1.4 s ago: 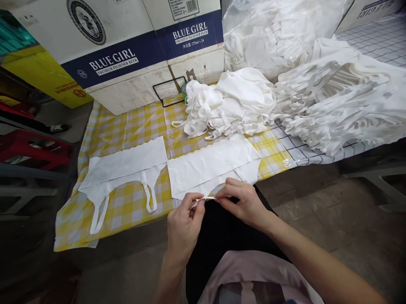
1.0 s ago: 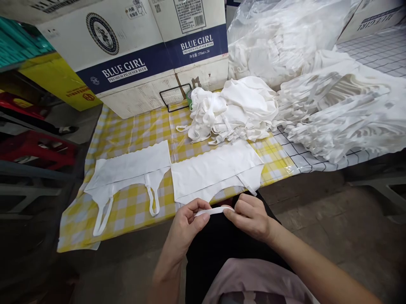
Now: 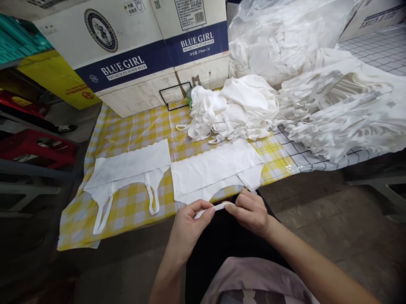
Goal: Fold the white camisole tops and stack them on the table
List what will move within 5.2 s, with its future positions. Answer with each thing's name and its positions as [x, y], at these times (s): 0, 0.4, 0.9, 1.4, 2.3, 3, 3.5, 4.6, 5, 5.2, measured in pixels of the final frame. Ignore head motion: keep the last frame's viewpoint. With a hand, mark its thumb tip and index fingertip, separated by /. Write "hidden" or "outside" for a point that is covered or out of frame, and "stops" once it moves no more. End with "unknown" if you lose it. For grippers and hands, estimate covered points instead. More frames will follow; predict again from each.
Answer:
white camisole top: [216, 171] [217, 172] [215, 172] [213, 171] [209, 174] [208, 175] [204, 177] [198, 180] [200, 178] [204, 176]
left hand: [214, 209]/[213, 212] [209, 210]/[210, 212] [205, 208]/[205, 216] [199, 209]/[194, 221] [203, 216]/[204, 214] [197, 215]/[203, 222] [210, 224]/[217, 221] [194, 209]/[205, 223] [196, 206]/[204, 218] [198, 200]/[197, 192]
right hand: [230, 206]/[225, 207] [229, 206]/[224, 206] [229, 205]/[223, 206] [226, 204]/[219, 206] [216, 201]/[218, 205] [217, 192]/[222, 199] [207, 210]/[210, 216] [209, 207]/[197, 197] [209, 205]/[198, 203] [210, 195]/[207, 192]

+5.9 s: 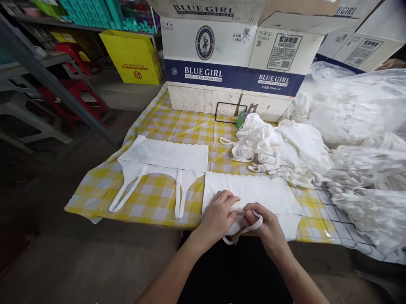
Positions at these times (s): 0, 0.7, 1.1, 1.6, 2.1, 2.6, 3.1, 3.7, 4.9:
white camisole top: [251, 198] [246, 196] [245, 197] [243, 196] [242, 196] [243, 196] [254, 201] [257, 202] [267, 208]
left hand: [235, 210]/[241, 203] [238, 210]/[239, 215] [233, 207]/[233, 211] [236, 204]/[236, 204] [236, 204]/[235, 205] [235, 204]/[235, 207] [228, 213]/[238, 206] [212, 183]/[212, 182] [217, 181]/[214, 184]
right hand: [247, 213]/[245, 213] [243, 211]/[243, 215] [247, 213]/[244, 213] [244, 204]/[238, 207] [246, 206]/[239, 206] [242, 206]/[236, 206] [248, 280]/[237, 260] [302, 252]/[297, 238] [289, 184]/[298, 191]

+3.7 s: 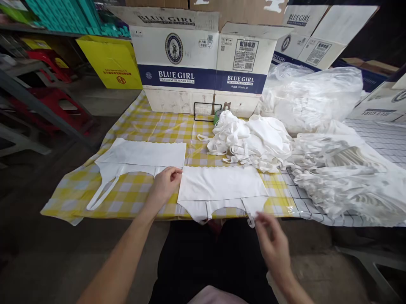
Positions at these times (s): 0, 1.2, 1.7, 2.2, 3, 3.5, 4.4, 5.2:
white camisole top: [222, 187] [224, 189] [181, 188] [130, 167] [144, 158] [146, 159] [138, 142] [138, 142]
white camisole top: hidden hidden hidden hidden hidden hidden [268, 178] [238, 182]
left hand: [184, 176]/[185, 175] [190, 175]/[188, 177] [131, 175]/[142, 172] [87, 151]/[86, 159] [109, 143]/[109, 146] [124, 138]/[123, 133] [248, 177]/[248, 163] [233, 172]/[232, 178]
right hand: [259, 224]/[257, 214] [255, 171]/[263, 177] [247, 185]/[251, 191] [175, 155]/[179, 162] [181, 145]/[183, 149] [205, 141]/[203, 133] [292, 129]/[284, 143] [220, 187]/[222, 180]

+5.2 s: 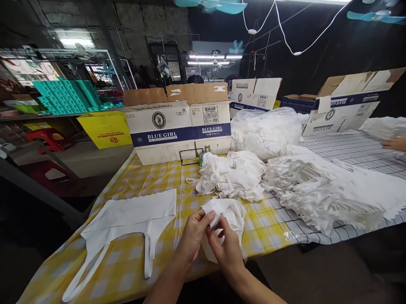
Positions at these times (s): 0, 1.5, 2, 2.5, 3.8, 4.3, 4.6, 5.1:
white camisole top: [224, 221] [170, 275] [200, 244] [182, 267] [285, 268] [247, 251] [235, 246] [222, 241]
left hand: [215, 213]/[217, 219] [63, 232]/[101, 257] unknown
right hand: [210, 231]/[212, 223] [249, 275]/[245, 267] [285, 243]/[283, 244] unknown

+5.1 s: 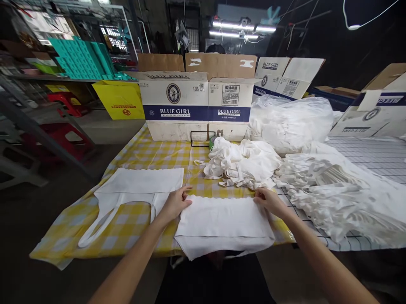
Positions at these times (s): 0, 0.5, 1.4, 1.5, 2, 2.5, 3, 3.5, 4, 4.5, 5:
white camisole top: [224, 224] [222, 215] [223, 218] [221, 218] [220, 219] [223, 220] [229, 216] [217, 218] [218, 215] [212, 212] [216, 210]
left hand: [190, 201]/[193, 189] [187, 192]/[187, 182] [189, 213]/[195, 200] [190, 214]/[194, 199] [185, 199]/[180, 201] [194, 199]/[195, 200] [193, 201]/[196, 201] [185, 199]/[187, 197] [184, 190]/[184, 194] [177, 206]/[183, 195] [190, 214]/[193, 204]
right hand: [255, 198]/[259, 200] [252, 190]/[250, 186] [255, 209]/[253, 197] [252, 213]/[249, 198] [261, 205]/[259, 199] [215, 199]/[212, 197] [207, 192]/[204, 198] [236, 188]/[233, 185] [251, 188]/[252, 190] [248, 200]/[245, 188] [258, 213]/[255, 199]

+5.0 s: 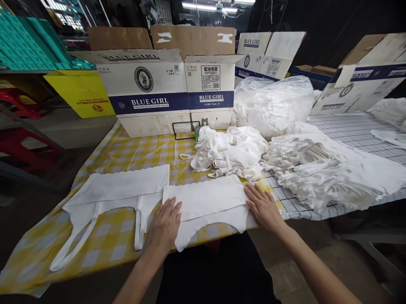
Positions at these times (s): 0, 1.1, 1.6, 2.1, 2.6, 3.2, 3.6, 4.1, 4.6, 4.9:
white camisole top: [206, 204] [200, 205] [203, 208] [200, 211] [204, 210] [202, 207] [198, 205] stops
left hand: [179, 213]/[182, 203] [243, 222]/[254, 205] [244, 221]/[257, 206] [244, 220]/[258, 207] [280, 246]/[279, 260] [239, 225]/[239, 230] [224, 208]/[227, 210] [224, 204]/[226, 208] stops
right hand: [248, 201]/[244, 187] [299, 302]/[290, 296] outside [405, 285]/outside [282, 250]/[287, 269] [254, 234]/[252, 239] [238, 205]/[237, 211] [227, 202]/[225, 204] stops

